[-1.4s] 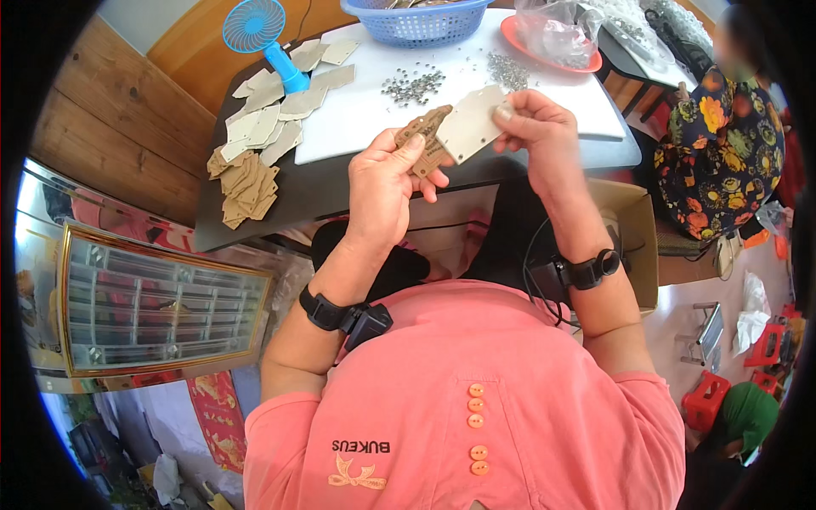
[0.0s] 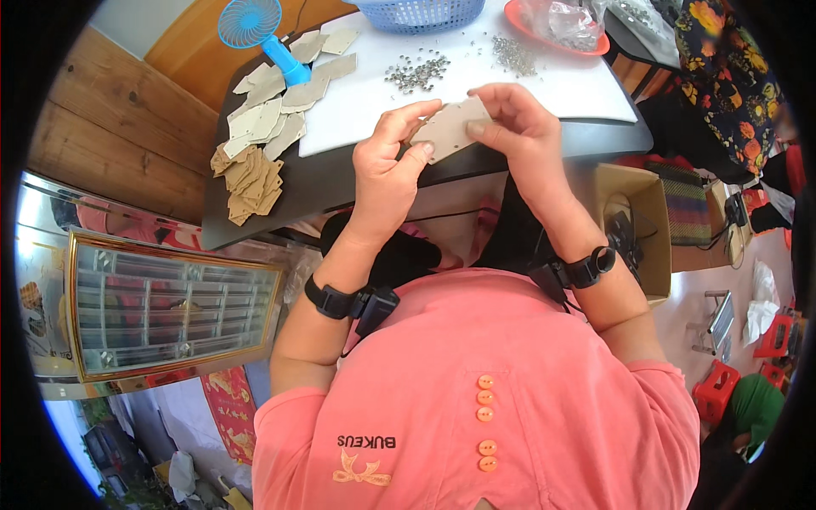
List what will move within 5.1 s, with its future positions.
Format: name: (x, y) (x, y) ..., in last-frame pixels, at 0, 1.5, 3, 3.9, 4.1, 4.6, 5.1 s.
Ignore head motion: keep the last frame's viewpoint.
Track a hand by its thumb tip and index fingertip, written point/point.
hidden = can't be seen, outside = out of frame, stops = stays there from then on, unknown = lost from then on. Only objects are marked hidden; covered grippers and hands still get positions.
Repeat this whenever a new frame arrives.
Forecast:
beige backing card with holes: (451, 129) (454, 142) (460, 150) (456, 133) stops
left hand: (429, 145)/(435, 102) (437, 155)/(437, 135) (463, 150)/(465, 123) (458, 133)/(456, 111) stops
right hand: (476, 123)/(477, 101) (471, 148)/(474, 134) (488, 144)/(491, 133) (556, 79)/(557, 79) (548, 80)/(548, 78) (555, 87)/(557, 85) (488, 117)/(494, 108)

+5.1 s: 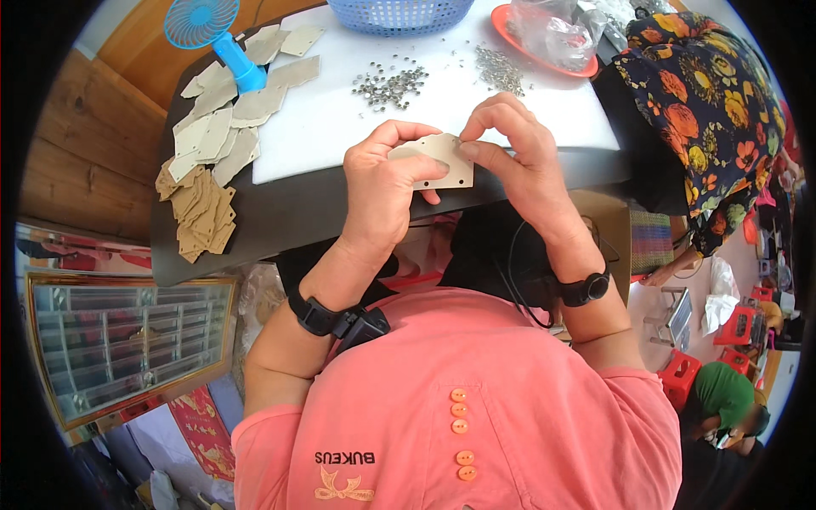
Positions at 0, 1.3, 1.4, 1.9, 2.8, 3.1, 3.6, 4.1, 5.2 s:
beige backing card with holes: (433, 162) (439, 171) (440, 171) (438, 188) (444, 221) (448, 230) (445, 217) (460, 171) (457, 162)
brown printed label tag: hidden hidden hidden (439, 184) (448, 209) (453, 212) (441, 210) hidden hidden
left hand: (441, 164)/(436, 134) (446, 170)/(448, 149) (446, 173)/(448, 151) (448, 202)/(449, 181) (461, 219)/(454, 204) (462, 227)/(457, 208) (466, 223)/(461, 202) (447, 173)/(452, 148) unknown
right hand: (471, 146)/(479, 137) (469, 162)/(480, 155) (470, 164)/(481, 157) (472, 181)/(487, 171) (478, 210)/(492, 196) (480, 217)/(493, 207) (480, 202)/(484, 184) (495, 162)/(487, 152) (521, 85)/(521, 84)

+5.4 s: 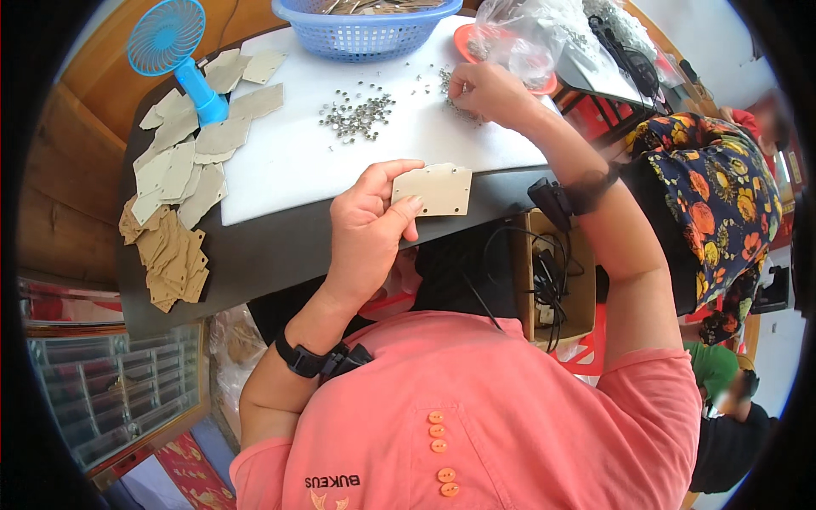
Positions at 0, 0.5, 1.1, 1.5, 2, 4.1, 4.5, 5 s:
left hand: (419, 198)/(422, 164) (421, 200)/(425, 166) (422, 199)/(427, 165) (420, 199)/(423, 165) (420, 200)/(424, 165) (414, 195)/(412, 164) (416, 193)/(414, 160) (414, 182)/(412, 157)
right hand: (463, 100)/(462, 96) (428, 87)/(424, 85) (447, 104)/(449, 100) (418, 103)/(418, 100) (416, 114)/(417, 107) (431, 171)/(433, 160) (425, 167)/(427, 157) (439, 153)/(432, 144)

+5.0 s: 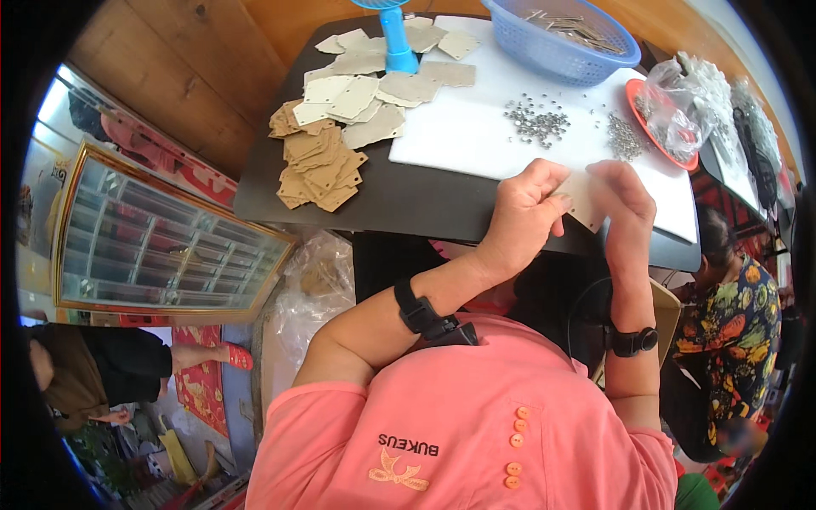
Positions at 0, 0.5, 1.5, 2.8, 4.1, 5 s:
right hand: (595, 184)/(591, 174) (611, 186)/(604, 178) (608, 120)/(603, 121) (604, 127)/(601, 120) (591, 119)/(593, 117) (585, 180)/(590, 171)

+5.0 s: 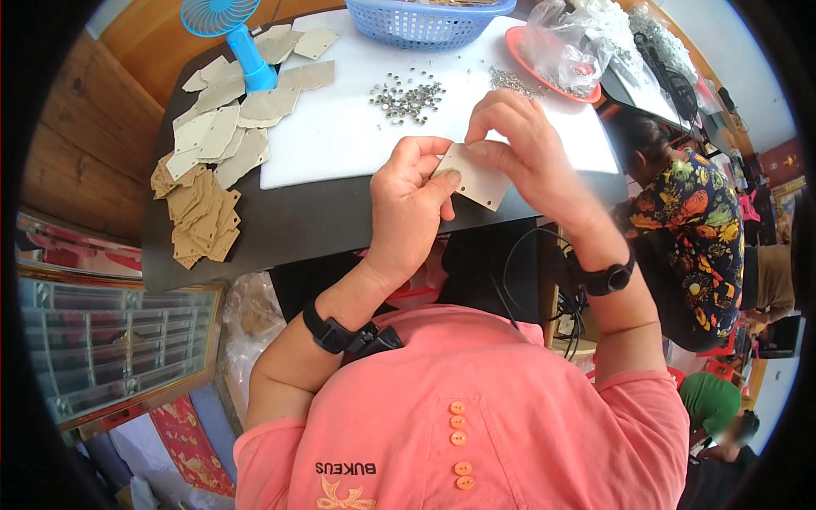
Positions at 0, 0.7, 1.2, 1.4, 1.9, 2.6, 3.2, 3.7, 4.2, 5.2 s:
beige backing card with holes: (472, 176) (465, 184) (470, 187) (473, 189) (481, 201) (460, 175) hidden hidden hidden hidden
brown printed label tag: hidden hidden hidden hidden hidden (453, 171) (457, 208) (458, 221) (470, 222) hidden
left hand: (458, 173)/(451, 149) (464, 174)/(456, 152) (461, 181)/(457, 147) (463, 184)/(452, 136) (470, 191)/(455, 140) (418, 183)/(422, 180) (439, 230)/(446, 214) (442, 259)/(448, 236) (450, 247)/(452, 238) unknown
right hand: (477, 150)/(480, 139) (463, 165)/(470, 154) (462, 160)/(464, 139) (467, 160)/(463, 136) (473, 167)/(466, 154) (488, 168)/(482, 157) (498, 218)/(498, 206) (489, 259)/(497, 229) (508, 161)/(506, 157) (500, 105)/(497, 102)

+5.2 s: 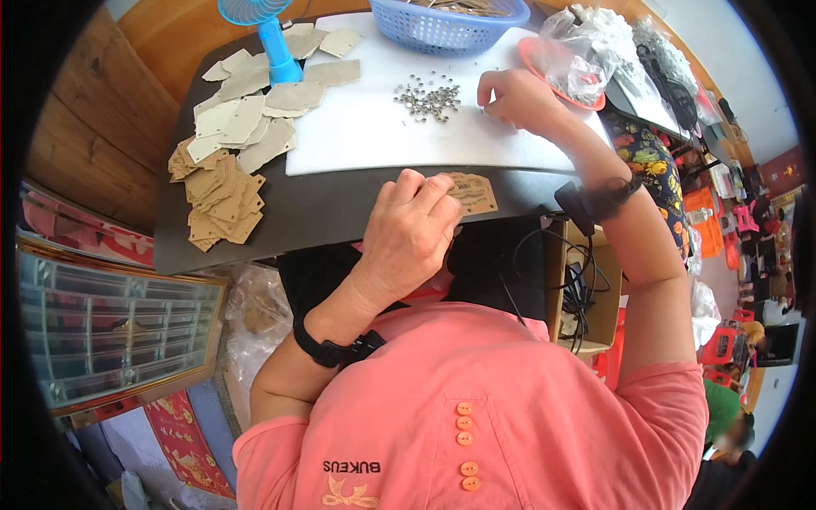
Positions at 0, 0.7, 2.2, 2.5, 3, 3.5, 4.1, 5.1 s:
right hand: (491, 104)/(488, 103) (484, 119)/(483, 116) (489, 181)/(491, 179) (483, 163)/(484, 163) (454, 118)/(453, 113) (458, 123)/(456, 121) (477, 178)/(476, 177) (470, 178)/(469, 175)

